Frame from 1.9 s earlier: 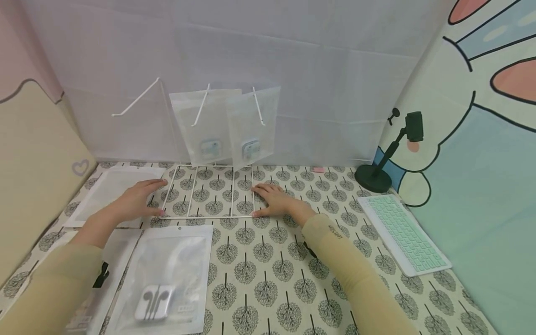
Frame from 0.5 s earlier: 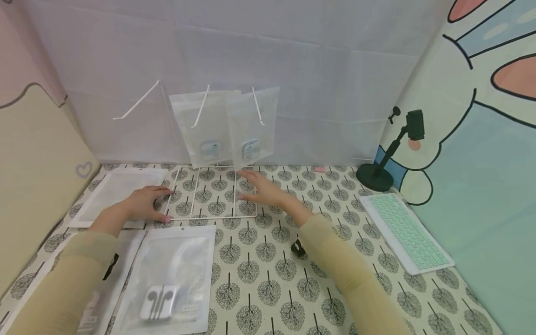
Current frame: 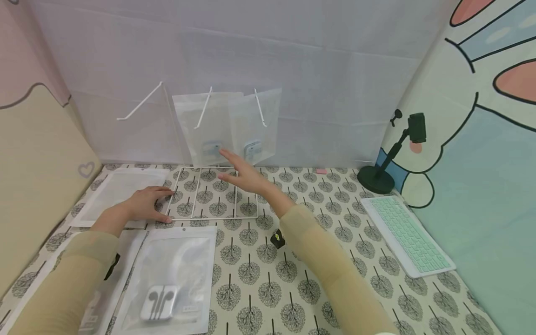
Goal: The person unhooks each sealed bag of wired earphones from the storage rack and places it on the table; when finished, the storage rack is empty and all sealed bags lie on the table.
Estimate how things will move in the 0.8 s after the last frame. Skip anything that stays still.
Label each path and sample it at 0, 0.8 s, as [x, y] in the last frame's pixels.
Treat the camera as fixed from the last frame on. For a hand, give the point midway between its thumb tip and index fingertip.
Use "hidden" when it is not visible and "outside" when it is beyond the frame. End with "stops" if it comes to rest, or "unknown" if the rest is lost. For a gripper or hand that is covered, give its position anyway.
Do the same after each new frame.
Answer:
translucent sealed bag of earphones: [255, 128] [270, 119]
right hand: [218, 161] [235, 137]

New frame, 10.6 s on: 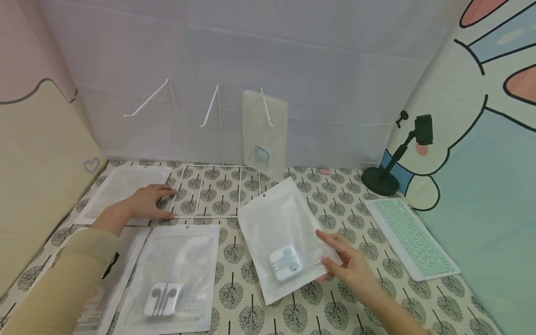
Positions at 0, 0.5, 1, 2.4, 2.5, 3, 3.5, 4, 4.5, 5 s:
translucent sealed bag of earphones: [283, 240] [279, 247] [278, 257] [263, 271] stops
translucent sealed bag of earphones: [265, 132] [265, 132] [265, 132] [265, 132] [265, 132] [265, 132] [265, 132] [265, 134] [267, 134] [275, 138]
right hand: [317, 247] [308, 257] [300, 266] [283, 264] [284, 250] [283, 187] [272, 164] [268, 164] [275, 164] [290, 162]

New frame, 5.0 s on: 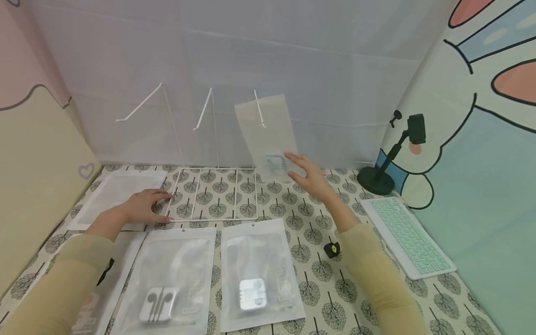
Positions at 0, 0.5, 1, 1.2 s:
translucent sealed bag of earphones: [269, 139] [276, 139] [285, 140] [287, 140]
right hand: [285, 163] [299, 161] [311, 158] [315, 157]

